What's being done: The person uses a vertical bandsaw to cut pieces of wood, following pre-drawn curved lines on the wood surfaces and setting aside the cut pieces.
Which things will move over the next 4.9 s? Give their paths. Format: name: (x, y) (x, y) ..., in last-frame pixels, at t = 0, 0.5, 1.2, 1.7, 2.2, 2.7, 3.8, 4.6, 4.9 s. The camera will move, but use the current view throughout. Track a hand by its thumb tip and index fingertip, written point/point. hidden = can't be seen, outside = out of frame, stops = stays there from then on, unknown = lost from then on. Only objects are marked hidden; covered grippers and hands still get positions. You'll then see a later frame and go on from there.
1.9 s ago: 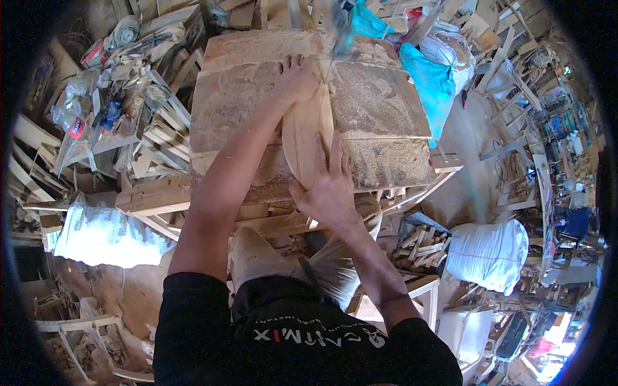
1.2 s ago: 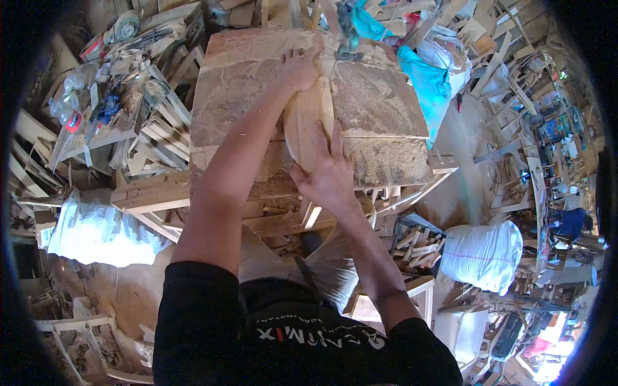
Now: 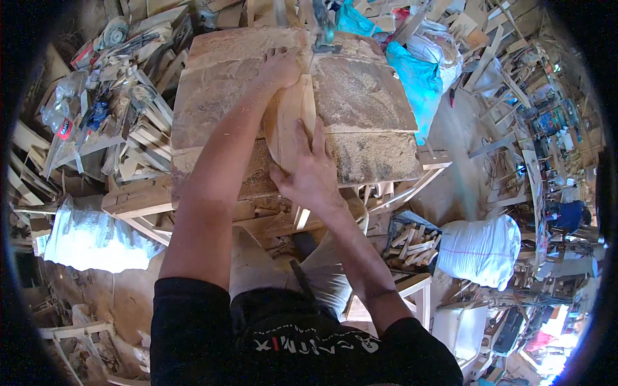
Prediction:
light wooden board with drawn curved lines: (291, 114) (295, 113) (295, 112) (296, 112) (300, 112) (304, 113) (310, 113) (303, 112) (310, 112)
left hand: (296, 63)/(296, 49) (297, 65)/(297, 49) (296, 63)/(298, 48) (296, 65)/(296, 49) (303, 66)/(302, 49) (299, 63)/(296, 50) (299, 65)/(293, 52) (289, 66)/(282, 51) (298, 66)/(292, 52)
right hand: (280, 169)/(305, 120) (282, 170)/(309, 121) (280, 170)/(306, 118) (285, 166)/(305, 115) (291, 163)/(309, 116) (299, 165)/(312, 117) (316, 165)/(321, 113) (310, 164)/(316, 112) (317, 163)/(322, 111)

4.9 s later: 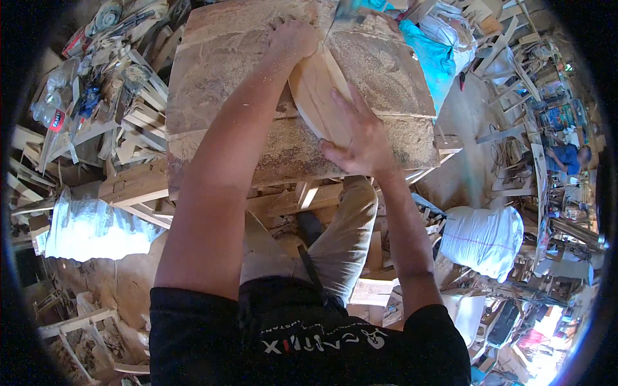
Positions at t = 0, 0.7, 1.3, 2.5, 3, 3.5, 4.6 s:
left hand: (307, 39)/(300, 24) (309, 38)/(299, 23) (310, 33)/(300, 19) (304, 30)/(297, 21) (320, 23)/(314, 8) (315, 29)/(302, 20) (300, 36)/(293, 20)
right hand: (329, 146)/(336, 89) (328, 146)/(339, 90) (329, 144)/(339, 88) (328, 136)/(337, 80) (331, 135)/(338, 80) (334, 134)/(340, 79) (340, 140)/(345, 86)

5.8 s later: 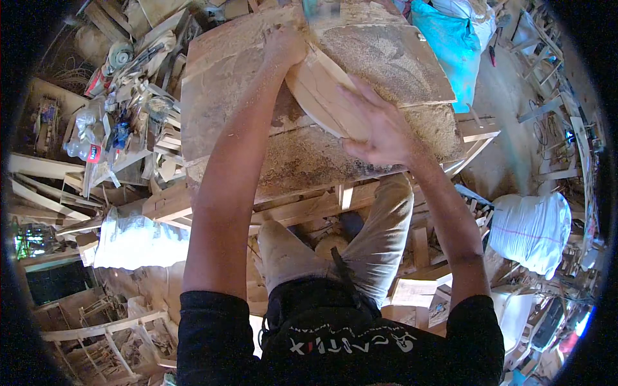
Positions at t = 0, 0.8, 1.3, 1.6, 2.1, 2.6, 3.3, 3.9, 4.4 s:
light wooden board with drawn curved lines: (323, 89) (322, 84) (329, 83) (326, 82) (324, 77) (325, 76) (325, 72) (323, 71) (319, 69)
left hand: (301, 42)/(292, 34) (298, 37)/(291, 25) (309, 35)/(294, 25) (304, 38)/(293, 26) (299, 34)/(293, 24) (300, 30)/(292, 24) (304, 33)/(295, 22) (301, 30)/(295, 22) (299, 27)/(292, 18)
right hand: (350, 141)/(342, 85) (343, 141)/(336, 82) (348, 138)/(341, 81) (343, 136)/(338, 79) (340, 132)/(338, 72) (340, 130)/(337, 70) (337, 124)/(338, 66) (329, 119)/(337, 66) (324, 116)/(332, 63)

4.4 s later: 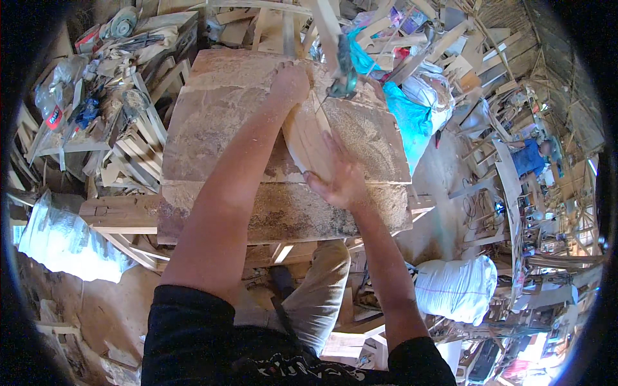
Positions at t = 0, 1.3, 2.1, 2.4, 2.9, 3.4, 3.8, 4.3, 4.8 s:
light wooden board with drawn curved lines: (308, 130) (306, 126) (308, 124) (289, 113) (309, 135) (312, 135) (311, 132) (309, 129) (307, 125)
left hand: (300, 84)/(297, 72) (301, 78)/(298, 69) (300, 78)/(299, 67) (283, 76)/(282, 62) (298, 100)/(295, 80) (307, 94)/(300, 80) (307, 93)/(299, 80) (308, 89)/(302, 77) (308, 89)/(304, 76)
right hand: (308, 177)/(330, 132) (305, 170)/(329, 126) (304, 166)/(329, 125) (286, 160)/(311, 119) (328, 128)/(326, 115) (330, 125)/(328, 115) (329, 124)/(328, 112) (327, 121)/(326, 109) (326, 118)/(326, 106)

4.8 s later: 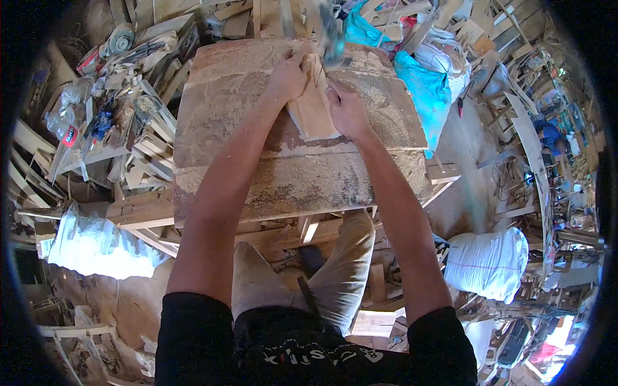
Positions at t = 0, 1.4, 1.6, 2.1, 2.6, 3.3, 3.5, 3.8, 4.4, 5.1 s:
light wooden board with drawn curved lines: (312, 100) (303, 92) (307, 92) (297, 89) (306, 91) (307, 88) (306, 84) (305, 85) (308, 95) (310, 92)
left hand: (307, 65)/(302, 53) (305, 60)/(308, 44) (309, 60)/(309, 46) (298, 56)/(299, 43) (307, 57)/(308, 44) (307, 56)/(310, 41) (293, 59)/(291, 45) (296, 88)/(290, 68) (301, 101)/(291, 78) (305, 97)/(293, 74)
right hand: (328, 90)/(327, 79) (323, 86)/(324, 76) (327, 88)/(328, 77) (318, 85)/(318, 70) (324, 87)/(325, 76) (325, 83)/(326, 74) (322, 81)/(326, 69) (321, 83)/(321, 73) (320, 77)/(319, 68) (320, 71)/(321, 64)

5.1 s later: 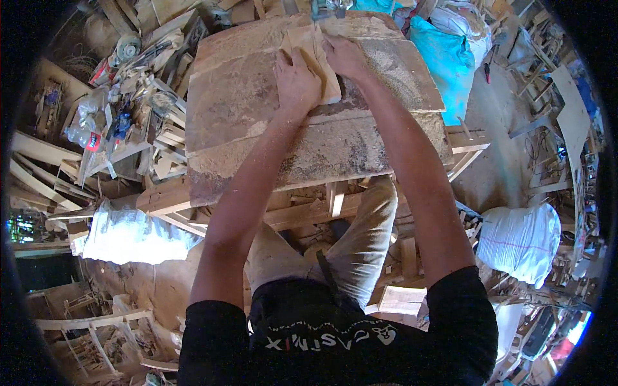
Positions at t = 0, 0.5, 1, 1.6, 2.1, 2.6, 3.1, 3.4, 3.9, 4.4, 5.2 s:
light wooden board with drawn curved lines: (315, 64) (314, 63) (314, 60) (315, 57) (315, 54) (313, 53) (309, 53) (315, 51) (315, 49) stops
left hand: (308, 70)/(293, 48) (305, 65)/(293, 45) (305, 61)/(294, 42) (305, 60)/(297, 41) (303, 59)/(294, 38) (301, 57)/(292, 36) (298, 58)/(289, 38) (301, 55)/(293, 33) (304, 52)/(295, 32) (303, 47)/(296, 31) (304, 39)/(297, 30)
right hand: (322, 42)/(323, 35) (320, 41)/(324, 35) (321, 38)/(325, 30) (315, 37)/(324, 33) (309, 35)/(323, 29) (308, 38)/(328, 41) (305, 35)/(323, 33) (309, 35)/(326, 34) (310, 32)/(329, 34) (309, 29)/(326, 30) (302, 29)/(327, 34)

